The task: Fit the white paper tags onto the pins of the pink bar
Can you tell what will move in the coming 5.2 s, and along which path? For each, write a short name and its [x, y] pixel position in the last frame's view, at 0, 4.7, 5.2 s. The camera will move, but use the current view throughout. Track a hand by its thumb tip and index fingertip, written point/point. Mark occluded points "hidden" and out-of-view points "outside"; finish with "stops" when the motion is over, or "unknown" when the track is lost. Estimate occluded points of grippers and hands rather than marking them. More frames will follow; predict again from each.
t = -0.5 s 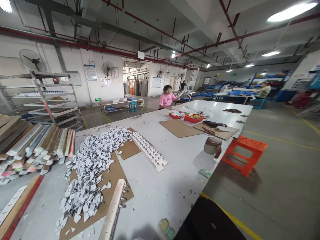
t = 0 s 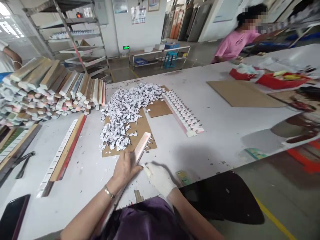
white paper tag: [143, 166] [139, 175] hidden
left hand: [140, 165]/[132, 152] [135, 171]/[133, 167] [137, 169]/[134, 160]
right hand: [147, 167]/[148, 171] [142, 175]/[145, 181] unknown

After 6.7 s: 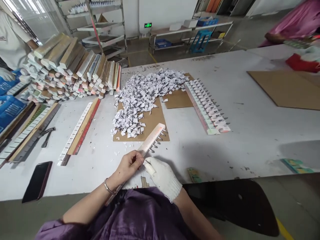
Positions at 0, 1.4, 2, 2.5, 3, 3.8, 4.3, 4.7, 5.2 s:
pink bar with pins: [140, 157] [138, 160] [139, 160] [135, 163] [135, 163] [135, 163] [135, 163] [138, 160] [138, 160]
white paper tag: hidden hidden hidden hidden hidden [133, 143] [143, 166] [147, 162] hidden
left hand: [144, 159]/[141, 162] [144, 160]/[141, 151] [143, 161]/[141, 153] [134, 134]/[136, 134] [125, 132]/[126, 134] [133, 143]/[127, 146] [141, 165]/[140, 172] [141, 165]/[139, 153] [140, 164]/[139, 155]
right hand: [148, 163]/[146, 168] [150, 159]/[152, 163] [150, 157]/[148, 161] [161, 166]/[158, 162] [160, 167]/[158, 162] [156, 165]/[154, 156] [146, 169]/[143, 169] [149, 165]/[149, 168] [149, 167]/[149, 169]

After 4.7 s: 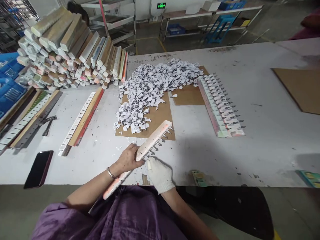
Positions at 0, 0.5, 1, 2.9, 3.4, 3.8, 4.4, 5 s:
pink bar with pins: [140, 156] [140, 156] [141, 156] [150, 145] stops
white paper tag: hidden hidden hidden [145, 119] [151, 150] [152, 156] [150, 171] [153, 170]
left hand: [143, 162]/[142, 150] [142, 161]/[142, 151] [142, 162]/[142, 153] [147, 117]/[147, 118] [149, 147]/[148, 150] [154, 159]/[150, 156] [150, 168]/[144, 171] [150, 171]/[154, 170]

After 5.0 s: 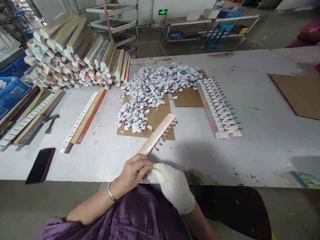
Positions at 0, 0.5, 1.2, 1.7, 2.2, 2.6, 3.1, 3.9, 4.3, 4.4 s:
pink bar with pins: [149, 145] [149, 145] [149, 145] [149, 145] [149, 146] [148, 147] [143, 150] [148, 145] stops
white paper tag: [153, 167] [154, 173] [152, 194] [150, 164] [150, 153] hidden hidden hidden hidden hidden
left hand: [150, 168]/[154, 166] [151, 173]/[155, 170] [152, 190]/[143, 199] [149, 159]/[143, 162] [147, 155]/[145, 147] [148, 156]/[145, 146] [152, 124]/[153, 126] [144, 160]/[144, 148] stops
right hand: [154, 170]/[152, 174] [158, 174]/[155, 179] [153, 191]/[163, 203] [153, 166]/[154, 173] [152, 156]/[153, 157] [144, 158]/[147, 155] [154, 157]/[151, 150] [152, 160]/[151, 162] [150, 159]/[148, 159] [150, 159]/[148, 157]

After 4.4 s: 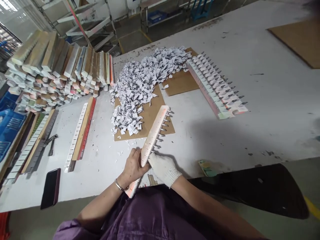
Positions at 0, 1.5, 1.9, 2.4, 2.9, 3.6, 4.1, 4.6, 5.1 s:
pink bar with pins: [148, 148] [148, 145] [149, 145] [147, 148] [147, 148] [150, 141] [151, 141] stops
left hand: [146, 165]/[145, 153] [145, 168]/[142, 158] [145, 169]/[142, 157] [142, 138]/[141, 135] [130, 130]/[133, 132] [144, 167]/[141, 151] [144, 167]/[141, 154] stops
right hand: [153, 160]/[151, 159] [153, 165]/[152, 164] [154, 165]/[152, 165] [153, 157]/[152, 157] [150, 158]/[154, 159] [155, 167]/[155, 169] [154, 167]/[154, 169] [155, 168]/[153, 169] [152, 165]/[152, 167]

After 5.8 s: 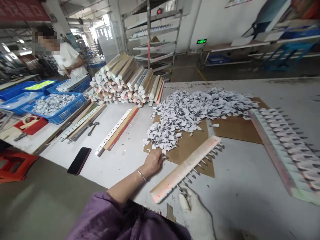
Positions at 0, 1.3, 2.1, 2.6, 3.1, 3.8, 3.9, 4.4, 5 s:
pink bar with pins: [186, 169] [192, 165] [190, 166] [190, 166] [189, 165] [193, 163] [196, 160] [182, 156] [193, 159]
left hand: [162, 158]/[162, 158] [169, 191]/[170, 177] [164, 150]/[165, 151] [170, 194]/[173, 187] [161, 196]/[163, 185] [172, 202]/[170, 177] [176, 202]/[173, 175] [170, 146]/[172, 147] [174, 187]/[178, 183]
right hand: [183, 196]/[184, 188] [177, 196]/[176, 196] [188, 204]/[185, 194] [174, 205]/[172, 210] [174, 201]/[172, 205] [175, 195]/[173, 194] [178, 193]/[175, 188] [178, 190]/[179, 183] [175, 195]/[173, 191]

